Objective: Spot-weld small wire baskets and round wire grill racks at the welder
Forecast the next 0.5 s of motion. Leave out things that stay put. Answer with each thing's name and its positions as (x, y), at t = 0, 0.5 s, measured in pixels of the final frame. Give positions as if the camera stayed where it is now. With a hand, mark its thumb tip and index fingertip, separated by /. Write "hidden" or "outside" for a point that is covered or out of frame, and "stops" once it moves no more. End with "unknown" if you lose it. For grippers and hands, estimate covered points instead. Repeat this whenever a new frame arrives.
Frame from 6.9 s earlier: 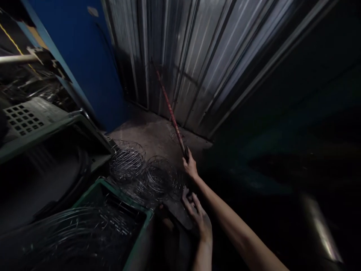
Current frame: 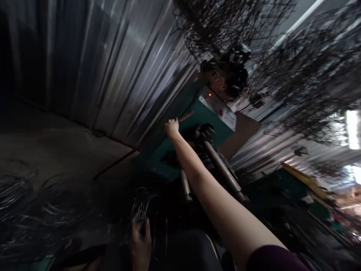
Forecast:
long red metal pole: (144, 145) (138, 161)
bunch of round wire racks: (148, 220) (143, 229)
right hand: (167, 126)/(168, 127) (161, 148)/(158, 139)

